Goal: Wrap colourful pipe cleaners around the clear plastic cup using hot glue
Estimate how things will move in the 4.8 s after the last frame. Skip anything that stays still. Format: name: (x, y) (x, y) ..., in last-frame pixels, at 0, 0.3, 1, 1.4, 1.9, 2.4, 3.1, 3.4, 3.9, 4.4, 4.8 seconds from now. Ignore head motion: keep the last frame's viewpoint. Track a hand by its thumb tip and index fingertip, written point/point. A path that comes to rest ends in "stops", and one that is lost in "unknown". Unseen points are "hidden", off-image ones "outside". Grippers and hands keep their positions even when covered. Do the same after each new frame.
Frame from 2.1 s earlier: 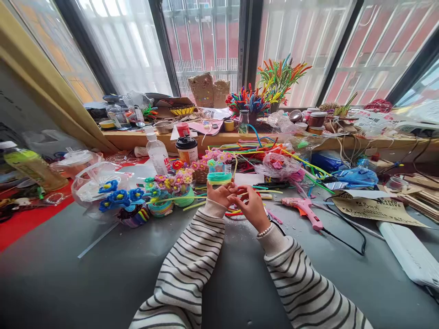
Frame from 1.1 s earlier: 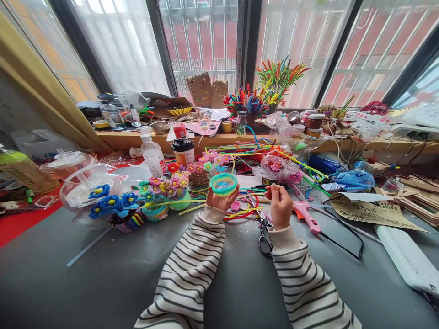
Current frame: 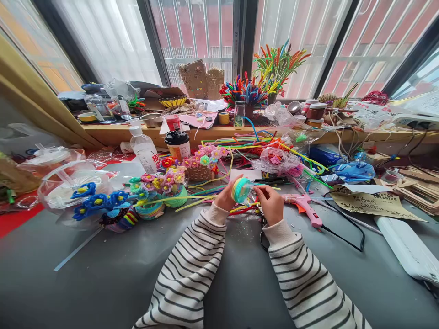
clear plastic cup wrapped in yellow and teal pipe cleaners: (242, 190) (251, 189) (251, 183) (244, 185) (246, 184) (251, 187) (246, 197) (247, 202) (249, 223) (246, 218) (246, 208)
left hand: (232, 179)/(242, 174) (225, 177)/(237, 174) (249, 196)/(244, 198) (243, 191)/(241, 197) (244, 189)/(240, 196) (238, 189)/(238, 187) (234, 187)/(240, 188) (234, 191)/(236, 197) (232, 216)/(231, 219) (232, 207)/(232, 211) (235, 197)/(234, 202)
right hand: (254, 187)/(254, 189) (259, 185)/(257, 187) (254, 188)/(255, 192) (250, 191)/(251, 192) (253, 192)/(254, 194) (253, 190)/(256, 187) (256, 186)/(252, 189) (257, 187)/(255, 197) (259, 202)/(260, 215) (260, 201)/(258, 212) (255, 193)/(253, 200)

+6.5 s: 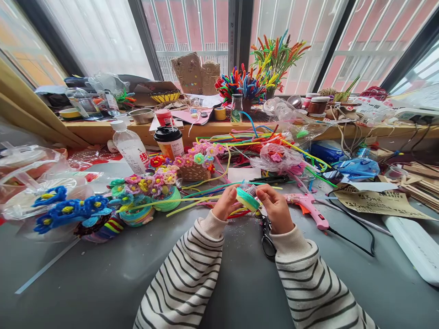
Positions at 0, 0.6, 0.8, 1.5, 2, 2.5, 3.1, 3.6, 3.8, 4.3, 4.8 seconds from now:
clear plastic cup wrapped in yellow and teal pipe cleaners: (248, 197) (242, 191) (240, 189) (244, 185) (245, 188) (237, 183) (214, 166) (211, 170) stops
teal pipe cleaner: (219, 187) (219, 187) (219, 187) (219, 187) hidden hidden hidden hidden hidden hidden (298, 115)
left hand: (237, 188)/(241, 186) (245, 195)/(241, 188) (246, 199)/(237, 187) (253, 200)/(237, 176) (237, 178)/(242, 177) (231, 179)/(238, 178) (200, 165)/(222, 165) (195, 168)/(219, 164) (195, 169)/(218, 165) (194, 169)/(216, 165) (193, 172)/(218, 166)
right hand: (257, 191)/(254, 197) (253, 193)/(250, 196) (254, 192)/(250, 193) (258, 189)/(255, 191) (260, 186)/(258, 190) (264, 184)/(258, 184) (252, 186)/(250, 186) (223, 183)/(225, 178) unknown

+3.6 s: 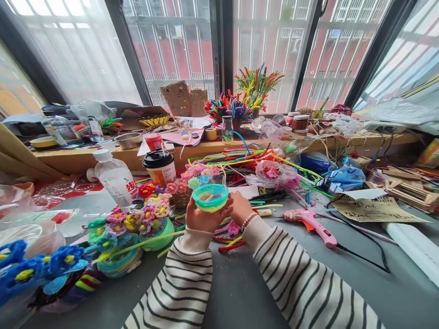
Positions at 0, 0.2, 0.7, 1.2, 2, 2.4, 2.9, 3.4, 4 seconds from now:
clear plastic cup wrapped in yellow and teal pipe cleaners: (211, 195) (210, 194) (207, 193) (209, 197) (221, 195) (223, 197) (222, 198) (222, 198) (225, 204)
teal pipe cleaner: hidden hidden hidden (316, 145) (273, 190) (294, 193) (254, 209) stops
left hand: (193, 195)/(218, 187) (192, 196)/(217, 188) (191, 195)/(215, 188) (192, 200)/(218, 191) (207, 195)/(223, 188) (215, 194)/(224, 191) (214, 194)/(217, 190) (218, 196)/(222, 192) (222, 196)/(222, 195)

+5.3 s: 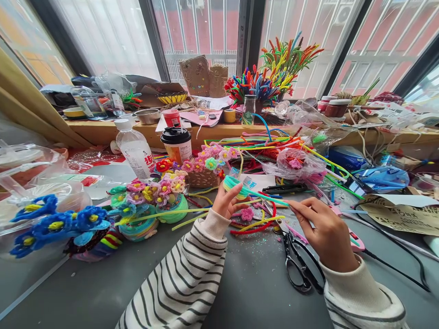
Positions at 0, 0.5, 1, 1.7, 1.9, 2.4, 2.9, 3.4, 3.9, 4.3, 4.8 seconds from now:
clear plastic cup wrapped in yellow and teal pipe cleaners: (237, 185) (239, 186) (238, 184) (243, 184) (242, 183) (241, 185) (248, 189) (257, 209) (266, 240) (274, 250) (270, 220)
teal pipe cleaner: (272, 199) (272, 199) (271, 198) (278, 198) (277, 199) (276, 199) (273, 204) (273, 227) (278, 242) (271, 242) (277, 211)
left hand: (244, 185)/(237, 179) (237, 179)/(237, 179) (241, 182)/(237, 179) (236, 178)/(241, 177) (239, 181)/(240, 174) (239, 182)/(241, 180) (238, 181)/(251, 184) (241, 194)/(267, 206) (254, 225)/(273, 236) (273, 250)/(284, 239) (274, 241)/(276, 201)
right hand: (296, 211)/(286, 202) (296, 210)/(286, 202) (294, 210)/(286, 202) (300, 209)/(297, 208) (298, 210)/(296, 208) (294, 212)/(293, 207) (295, 215)/(291, 214) (289, 223)/(287, 222) (288, 231)/(285, 227) (285, 225)/(284, 224) (296, 213)/(289, 209)

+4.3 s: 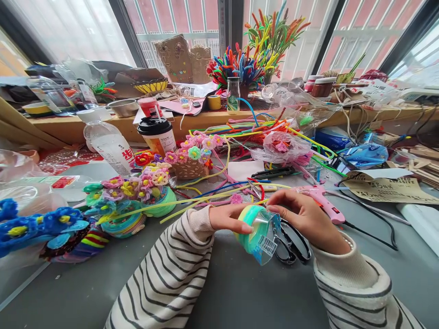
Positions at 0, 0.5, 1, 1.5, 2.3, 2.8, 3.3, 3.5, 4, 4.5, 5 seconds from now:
clear plastic cup wrapped in yellow and teal pipe cleaners: (258, 232) (255, 204) (250, 192) (245, 187) (241, 183) (242, 185) (242, 186) (243, 186) (247, 188) (252, 198) (253, 203)
teal pipe cleaner: (255, 225) (262, 195) (261, 186) (256, 191) (252, 189) (254, 188) (250, 189) (251, 189) (250, 190) (253, 197) (253, 203)
left hand: (254, 232)/(268, 221) (259, 224)/(261, 186) (256, 208)/(251, 174) (254, 200)/(241, 169) (250, 188)/(238, 172) (252, 186)/(243, 175) (252, 185)/(243, 177) (251, 185)/(244, 179) (250, 185)/(250, 178) (251, 188)/(260, 199) (248, 187)/(263, 206)
right hand: (268, 207)/(268, 207) (279, 195)/(272, 192) (276, 200)/(272, 193) (265, 206)/(261, 195) (265, 203)/(260, 200) (266, 200)/(262, 194) (264, 205)/(251, 193) (265, 205)/(251, 194) (260, 205)/(266, 189) (256, 212)/(261, 214) (257, 219)/(261, 216)

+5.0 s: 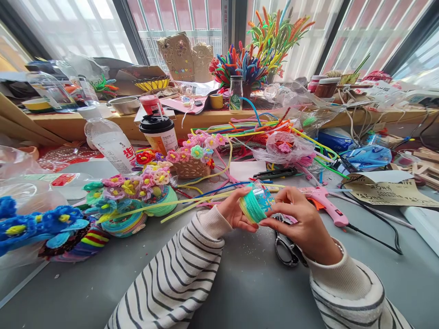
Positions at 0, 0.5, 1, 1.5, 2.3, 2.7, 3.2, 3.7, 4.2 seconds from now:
clear plastic cup wrapped in yellow and teal pipe cleaners: (257, 204) (257, 209) (258, 208) (258, 206) (258, 206) (258, 206) (257, 194) (247, 191) (248, 195)
teal pipe cleaner: (257, 204) (258, 207) (260, 206) (260, 204) (260, 204) (261, 204) (261, 192) (267, 187) (267, 173)
left hand: (251, 187)/(266, 207) (253, 188)/(265, 227) (251, 187)/(268, 227) (250, 186)/(268, 221) (249, 186)/(267, 220) (249, 185)/(267, 222) (252, 180)/(260, 199) (258, 193)/(244, 185) (260, 204)/(247, 185)
right hand: (261, 220)/(264, 217) (263, 223)/(269, 226) (265, 219)/(270, 221) (267, 220)/(270, 221) (267, 217)/(270, 220) (267, 216)/(270, 220) (270, 202)/(264, 186) (284, 195)/(276, 183) (287, 178)/(281, 168)

